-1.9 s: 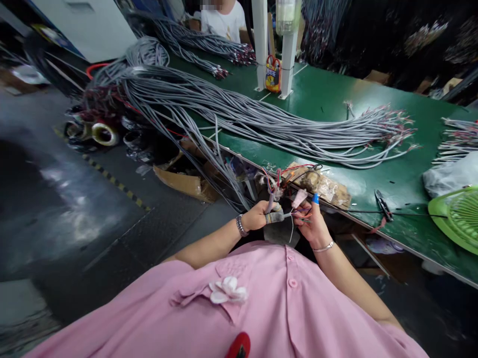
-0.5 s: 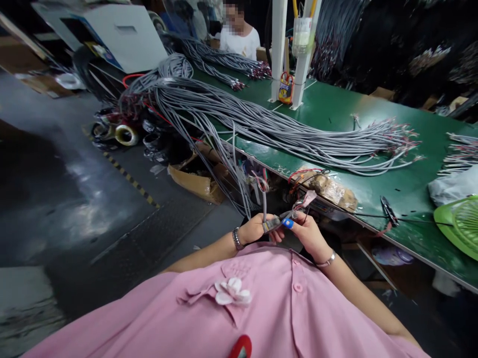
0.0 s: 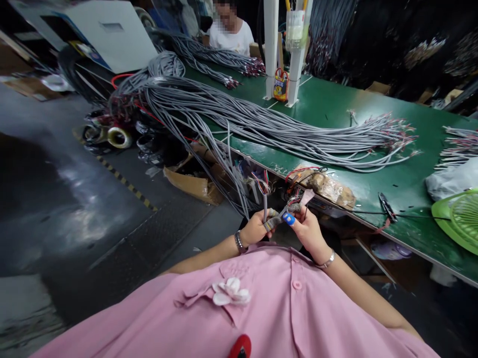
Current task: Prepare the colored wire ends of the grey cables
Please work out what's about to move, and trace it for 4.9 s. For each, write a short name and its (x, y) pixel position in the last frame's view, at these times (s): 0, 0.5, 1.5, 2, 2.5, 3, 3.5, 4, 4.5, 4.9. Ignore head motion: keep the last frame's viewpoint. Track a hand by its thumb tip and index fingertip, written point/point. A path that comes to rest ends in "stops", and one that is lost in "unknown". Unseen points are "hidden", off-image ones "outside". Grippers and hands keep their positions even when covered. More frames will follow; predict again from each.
grey cables with colored wire ends: (265, 211) (260, 210) (250, 214) (246, 213) (248, 213) stops
left hand: (282, 222)/(276, 225) (277, 217)/(277, 219) (263, 219)/(270, 225) (261, 215)/(268, 220) (264, 214)/(269, 219) (264, 219)/(270, 223) (267, 218)/(272, 224) stops
right hand: (286, 216)/(288, 212) (292, 212)/(288, 218) (289, 214)/(291, 222) (284, 223)/(277, 222) (288, 220)/(285, 221) (293, 216)/(299, 221) (287, 218)/(286, 218) (291, 222)/(288, 219) (290, 220)/(287, 216) (290, 221)/(285, 215)

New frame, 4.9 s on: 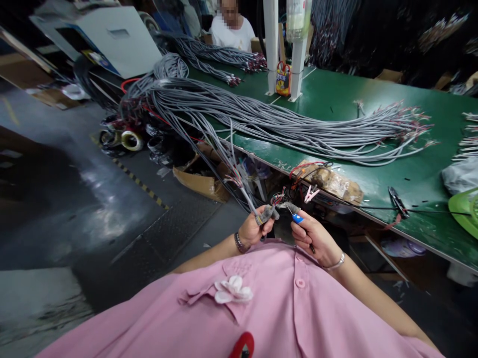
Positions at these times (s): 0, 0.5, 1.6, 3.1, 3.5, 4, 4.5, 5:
grey cables with colored wire ends: (253, 210) (253, 212) (252, 207) (253, 209) (257, 216) (255, 210) (256, 210) (263, 220)
left hand: (270, 211)/(276, 218) (270, 216)/(276, 221) (268, 210)/(274, 215) (270, 213)/(275, 217) (275, 219)/(280, 226) (271, 212)/(277, 218) (272, 212)/(277, 218) (279, 220)/(283, 226)
right hand: (294, 217)/(289, 211) (295, 212)/(301, 217) (298, 214)/(300, 215) (293, 215)/(295, 215) (296, 211)/(302, 214) (297, 215)/(300, 217) (296, 216)/(297, 213) (293, 215)/(288, 211)

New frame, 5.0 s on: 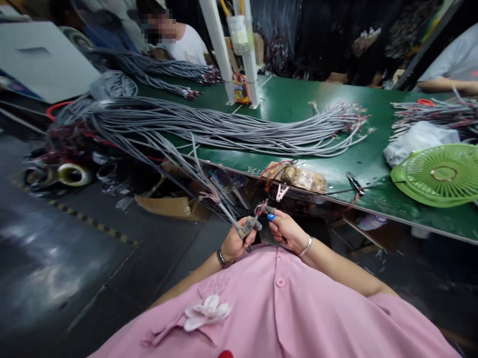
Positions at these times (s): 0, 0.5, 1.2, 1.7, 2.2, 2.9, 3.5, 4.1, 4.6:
grey cables with colored wire ends: (238, 227) (228, 221) (206, 229) (216, 227) (215, 234) (232, 227) (234, 218) (231, 220) (227, 216)
left hand: (252, 222)/(259, 227) (244, 218)/(249, 224) (227, 226)/(232, 233) (235, 227)/(242, 233) (234, 239)/(244, 243) (256, 228)/(255, 226) (254, 217)/(252, 221) (248, 218)/(251, 225) (243, 214)/(248, 215)
right hand: (266, 215)/(263, 212) (272, 220)/(270, 220) (262, 215)/(268, 223) (245, 222)/(240, 213) (277, 212)/(280, 218) (264, 225)/(263, 222) (258, 223)/(260, 221) (260, 242)/(259, 247) (258, 255)/(258, 258)

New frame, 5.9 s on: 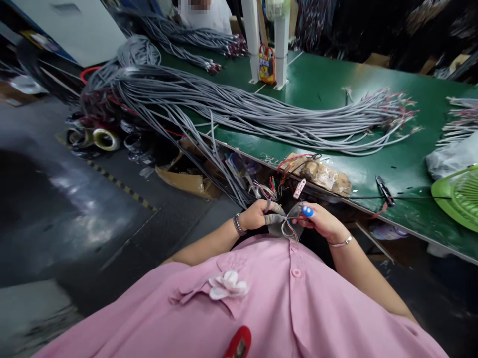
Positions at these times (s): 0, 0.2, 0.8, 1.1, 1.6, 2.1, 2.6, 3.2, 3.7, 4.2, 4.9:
grey cables with colored wire ends: (268, 206) (266, 214) (262, 217) (258, 216) (263, 194) (268, 192) (273, 195) (274, 196) (254, 217) (258, 205) (268, 202)
left hand: (283, 222)/(285, 219) (281, 235)/(284, 232) (278, 237)/(281, 236) (274, 235)/(277, 234) (282, 201)/(283, 201) (287, 199)/(287, 198) (292, 205)/(290, 207) (293, 207)/(290, 208) (278, 230)/(280, 230) (279, 215)/(281, 213) (288, 215)/(287, 213)
right hand: (300, 210)/(295, 220) (293, 223)/(296, 227) (290, 228)/(291, 221) (302, 208)/(303, 207) (306, 184)/(298, 195) (304, 183)/(300, 193) (305, 181)/(299, 192) (308, 183)/(298, 193) (313, 191)/(301, 200) (303, 187)/(298, 196) (303, 182)/(299, 190)

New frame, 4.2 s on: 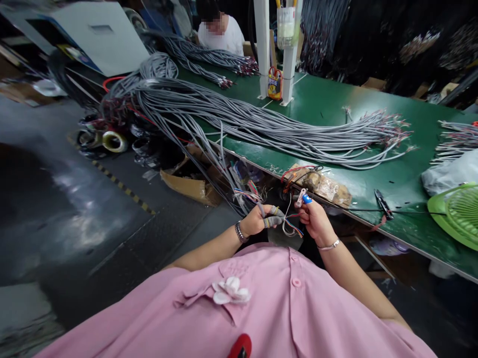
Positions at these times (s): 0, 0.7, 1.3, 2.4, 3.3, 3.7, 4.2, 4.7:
left hand: (282, 221)/(283, 220) (290, 221)/(289, 220) (291, 222)/(289, 221) (289, 225)/(288, 223) (286, 223)/(286, 221) (290, 219)/(290, 218) (291, 222)/(290, 221) (279, 231)/(279, 231)
right hand: (305, 195)/(300, 204) (305, 191)/(301, 199) (307, 191)/(301, 199) (310, 192)/(303, 200) (304, 195)/(302, 201) (309, 189)/(300, 198) (313, 190)/(300, 199) (308, 212)/(297, 220)

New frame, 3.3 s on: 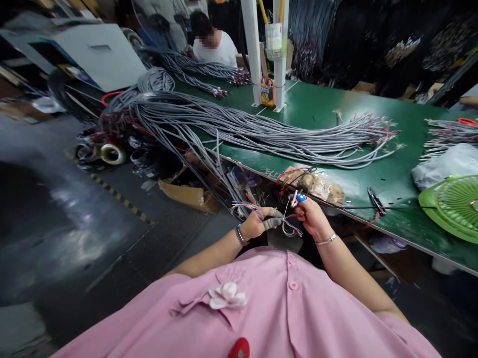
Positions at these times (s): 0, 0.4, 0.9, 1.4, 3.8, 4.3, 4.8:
grey cables with colored wire ends: (260, 213) (266, 210) (266, 211) (256, 221) (277, 215) (278, 217) (271, 224)
left hand: (281, 223)/(282, 222) (285, 219)/(286, 218) (286, 222)/(286, 221) (275, 231)/(275, 231) unknown
right hand: (297, 196)/(296, 202) (302, 190)/(295, 198) (307, 190)/(295, 199) (303, 211)/(293, 220) (298, 193)/(295, 199) (300, 188)/(295, 196) (309, 194)/(296, 202)

